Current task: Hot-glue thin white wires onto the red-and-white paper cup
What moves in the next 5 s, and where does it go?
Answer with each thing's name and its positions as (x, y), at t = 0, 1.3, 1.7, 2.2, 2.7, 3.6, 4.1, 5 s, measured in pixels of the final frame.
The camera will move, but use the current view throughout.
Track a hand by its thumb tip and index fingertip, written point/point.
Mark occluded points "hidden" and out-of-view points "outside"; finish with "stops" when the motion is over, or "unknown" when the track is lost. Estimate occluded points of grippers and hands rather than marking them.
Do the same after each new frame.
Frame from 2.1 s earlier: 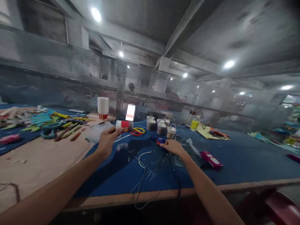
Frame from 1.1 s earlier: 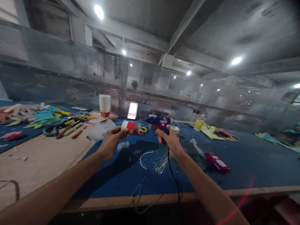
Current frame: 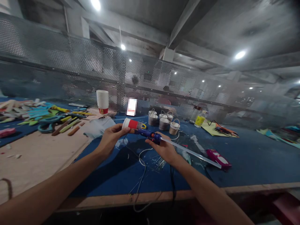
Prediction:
blue hot glue gun: (151, 135) (152, 135) (152, 134) (154, 133) (155, 132) (152, 134) (152, 135) (156, 130)
left hand: (131, 128)/(132, 126) (132, 128)/(132, 128) (132, 129)/(133, 128) (132, 129)/(133, 129) (134, 131)/(134, 130) (133, 129)/(132, 129) (132, 129)/(133, 128) (134, 131)/(135, 132)
right hand: (146, 140)/(151, 142) (147, 139)/(152, 140) (148, 139)/(153, 140) (149, 138)/(153, 138) (150, 136)/(153, 136) (147, 139)/(151, 139) (147, 140)/(151, 140) (151, 134)/(153, 133)

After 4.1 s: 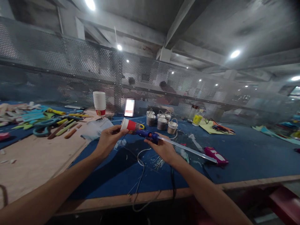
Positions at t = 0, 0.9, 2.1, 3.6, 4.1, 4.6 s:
red-and-white paper cup: (130, 126) (133, 128) (127, 125) (131, 125) (132, 131) (134, 134)
blue hot glue gun: (150, 135) (154, 130) (159, 137) (160, 140) hidden hidden
left hand: (130, 130)/(130, 129) (132, 131)/(132, 133) (125, 126)/(127, 126) (128, 128)/(128, 129) (132, 131)/(131, 132) (133, 133)/(133, 135)
right hand: (145, 140)/(149, 140) (149, 134)/(151, 133) (157, 138)/(165, 145) (124, 142)/(126, 146) (141, 129)/(141, 131) (144, 127)/(144, 129)

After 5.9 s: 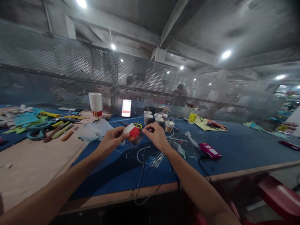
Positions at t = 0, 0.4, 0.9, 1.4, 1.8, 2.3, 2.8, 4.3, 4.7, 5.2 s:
red-and-white paper cup: (134, 133) (134, 133) (133, 132) (130, 126) (127, 129) (123, 123) (125, 124) (126, 125) (128, 125) (129, 125)
blue hot glue gun: hidden hidden hidden hidden hidden hidden hidden (155, 118) (154, 123) (148, 131)
left hand: (133, 133)/(131, 137) (133, 134)/(131, 137) (130, 132)/(129, 134) (127, 128)/(127, 128) (126, 127)/(127, 127) (124, 126)/(122, 125) (125, 127)/(124, 125) (123, 126)/(123, 125) (126, 128)/(126, 126) (127, 129)/(127, 126)
right hand: (143, 130)/(144, 130) (142, 131)/(144, 132) (143, 127)/(142, 132) (136, 133)/(140, 127) (135, 137)/(139, 126) (132, 139)/(136, 142) (132, 143)/(133, 143) (155, 125)/(155, 127) (150, 129)/(151, 133) (144, 135)/(145, 133)

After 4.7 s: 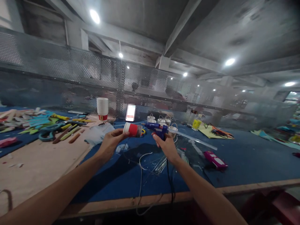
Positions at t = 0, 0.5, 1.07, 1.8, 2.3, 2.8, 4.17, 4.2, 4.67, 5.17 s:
blue hot glue gun: (157, 129) (152, 136) (152, 136) (151, 137) (151, 138) (150, 139) (150, 140) (150, 140) (152, 137) (164, 133)
right hand: (154, 134)/(154, 139) (148, 140)/(149, 139) (148, 141)/(152, 141) (148, 141)/(152, 142) (147, 142)/(151, 143) (146, 143)/(151, 144) (147, 144)/(152, 145) (147, 144)/(152, 145) (148, 141)/(151, 141) (161, 138)/(161, 139)

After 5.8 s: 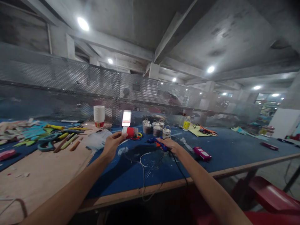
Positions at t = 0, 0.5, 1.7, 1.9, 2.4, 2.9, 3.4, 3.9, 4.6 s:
red-and-white paper cup: (130, 133) (130, 132) (134, 137) (135, 138) (136, 138) (135, 139) (135, 138) (136, 139) (137, 139)
blue hot glue gun: (159, 141) (158, 146) (163, 146) (163, 146) (163, 146) hidden hidden hidden hidden
thin white wire: (144, 177) (144, 177) (145, 172) (146, 172) (147, 171) (147, 171) (147, 171) (147, 172) (146, 174)
left hand: (129, 133)/(128, 133) (129, 134)/(128, 133) (133, 137)/(132, 136) (134, 138)/(134, 138) (134, 139)/(134, 138) (134, 138)/(134, 138) (134, 138)/(134, 138) (135, 139)/(135, 138) (136, 140)/(135, 140)

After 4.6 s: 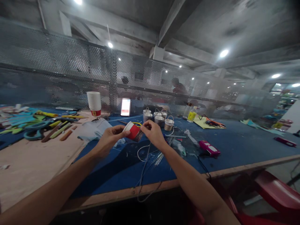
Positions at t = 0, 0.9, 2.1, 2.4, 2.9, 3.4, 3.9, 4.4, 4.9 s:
red-and-white paper cup: (133, 131) (134, 133) (134, 133) (133, 133) (133, 133) (133, 133) (134, 134) (129, 126) (131, 130)
left hand: (131, 132)/(131, 132) (132, 133)/(131, 134) (132, 134)/(130, 134) (131, 134)/(130, 134) (132, 133)/(130, 134) (132, 134)/(130, 133) (131, 133)/(130, 134) (127, 127)/(126, 127) (127, 128)/(127, 129)

